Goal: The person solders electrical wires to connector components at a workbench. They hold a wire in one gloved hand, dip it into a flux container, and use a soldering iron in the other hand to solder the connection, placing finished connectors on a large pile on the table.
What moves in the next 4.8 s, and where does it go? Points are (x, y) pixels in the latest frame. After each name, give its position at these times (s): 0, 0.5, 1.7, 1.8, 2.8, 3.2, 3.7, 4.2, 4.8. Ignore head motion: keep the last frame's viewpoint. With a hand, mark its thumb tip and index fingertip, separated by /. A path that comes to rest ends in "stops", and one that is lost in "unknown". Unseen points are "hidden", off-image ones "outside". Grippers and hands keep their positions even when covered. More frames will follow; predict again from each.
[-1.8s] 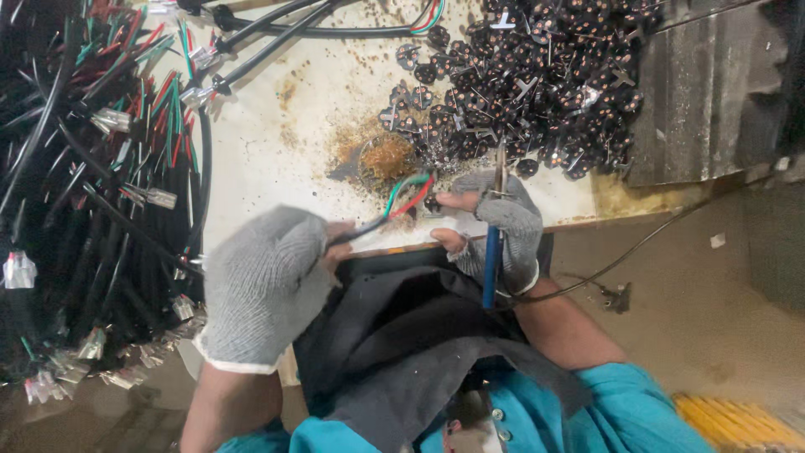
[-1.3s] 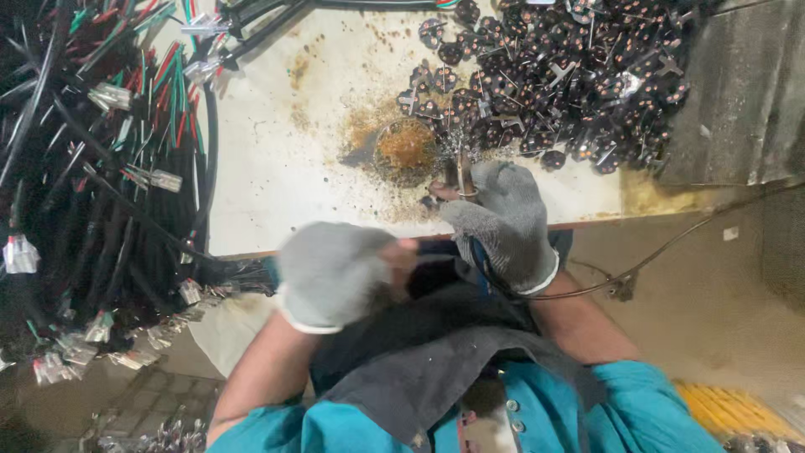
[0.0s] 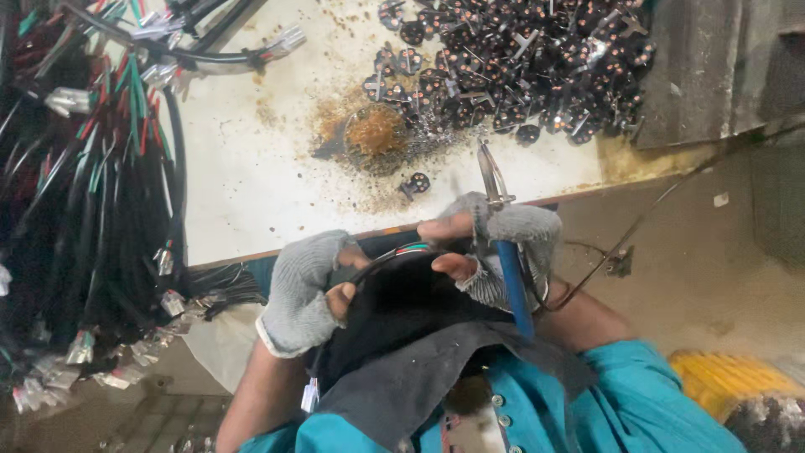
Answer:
blue-handled soldering iron: (506, 239) (499, 242) (492, 234) (492, 234) (501, 232) (470, 208) (452, 217) (473, 241) (476, 263)
black cable with colored wires and clear plug: (352, 279) (361, 273) (381, 263) (381, 263) (350, 269) (315, 184) (315, 188) (380, 227) (390, 228)
round black connector with copper contacts: (416, 184) (416, 184) (416, 184) (416, 184) (416, 184) (419, 187) (408, 196) stops
left hand: (353, 287)/(357, 271) (349, 293)/(361, 263) (412, 260)/(406, 245) (410, 260)/(405, 248) (385, 228)/(373, 239) (354, 170)/(337, 179) (352, 174)/(340, 181) (403, 229)/(395, 218) (404, 230)/(396, 215)
right hand: (429, 255)/(428, 225) (443, 260)/(441, 251) (427, 245)/(432, 239) (427, 244)/(433, 239) (439, 227)/(443, 224) (434, 196)/(440, 197) (420, 214)/(424, 206) (440, 267)/(449, 216) (453, 262)/(450, 244)

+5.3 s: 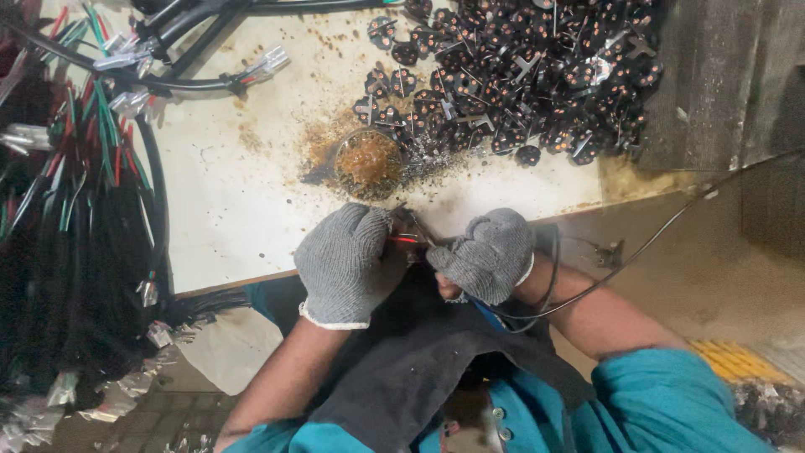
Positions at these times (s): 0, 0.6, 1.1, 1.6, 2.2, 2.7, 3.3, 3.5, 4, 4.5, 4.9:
blue-handled soldering iron: (459, 271) (473, 274) (474, 269) (461, 270) (479, 263) (464, 223) (482, 240) (519, 246) (490, 256) (472, 238) (483, 239)
black cable with colored wires and clear plug: (382, 240) (380, 234) (381, 235) (384, 236) (385, 236) (384, 235) (380, 265) (375, 255) (383, 262) (371, 250) (346, 261)
round black connector with copper contacts: (402, 216) (402, 216) (402, 216) (402, 216) (402, 216) (406, 218) (415, 237) (396, 217) (391, 215) (370, 213) (338, 216)
left hand: (399, 243)/(390, 229) (392, 235)/(387, 222) (390, 235)/(388, 223) (400, 232)/(390, 222) (399, 238)/(390, 224) (399, 235)/(388, 224) (400, 267)/(397, 250) (391, 259)/(383, 258) (407, 268)/(397, 263) (392, 263)/(392, 251) (375, 233)/(356, 246)
right hand: (439, 281)/(434, 260) (457, 276)/(443, 256) (453, 269)/(440, 240) (446, 276)/(443, 263) (456, 244)/(457, 244) (412, 235)/(412, 217) (427, 249)/(446, 231) (436, 249)/(441, 246) (420, 259)/(427, 251) (411, 246)/(418, 243) (418, 238)/(423, 232)

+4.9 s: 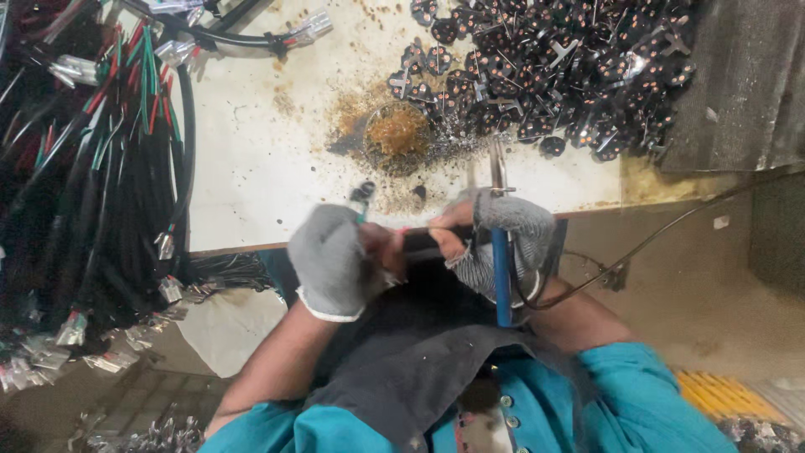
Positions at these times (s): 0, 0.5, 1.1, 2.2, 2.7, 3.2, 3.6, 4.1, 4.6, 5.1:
blue-handled soldering iron: (501, 233) (508, 216) (494, 238) (464, 233) (475, 273) (468, 276) (473, 271) (470, 277) (468, 271) (486, 262)
black cable with colored wires and clear plug: (364, 242) (327, 167) (401, 256) (395, 223) (396, 221) stops
round black connector with copper contacts: (364, 193) (328, 110) (435, 224) (413, 205) stops
left hand: (394, 217)/(375, 227) (363, 160)/(346, 165) (417, 284)/(407, 271) (407, 218)/(396, 214) (405, 224)/(400, 216) (407, 225)/(402, 218) (409, 224)/(403, 216) (411, 226)/(404, 216) (411, 220)/(403, 213) (408, 227)/(404, 215)
right hand: (436, 226)/(442, 221) (449, 199)/(454, 195) (435, 235)/(443, 216) (427, 245)/(432, 214) (452, 273)/(449, 254) (455, 276)/(457, 269) (456, 274)/(448, 256) (456, 278)/(449, 264) (443, 267)/(460, 279) (452, 258)/(464, 241)

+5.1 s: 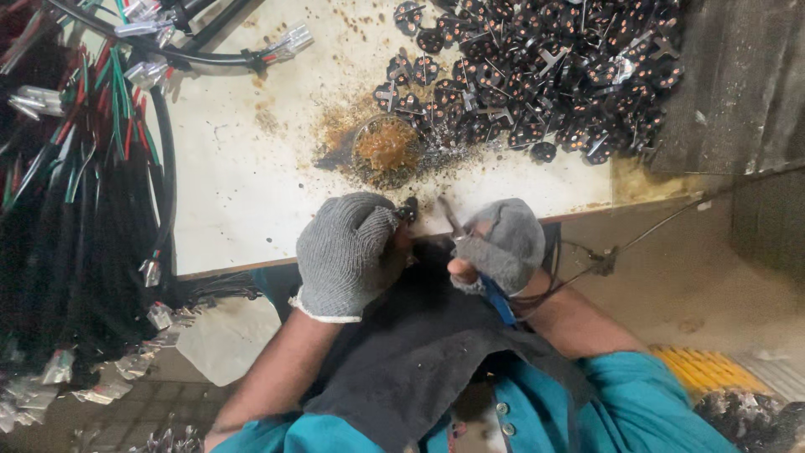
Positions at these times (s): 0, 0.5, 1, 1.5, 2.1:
blue-handled soldering iron: (478, 264) (535, 162) (525, 221) (494, 219) (458, 203)
round black connector with copper contacts: (542, 152) (508, 155) (463, 188) (451, 196) (421, 179)
right hand: (444, 261)/(455, 244) (480, 147)/(507, 143) (470, 200)/(486, 201) (466, 201)/(466, 193) (433, 189)/(427, 180)

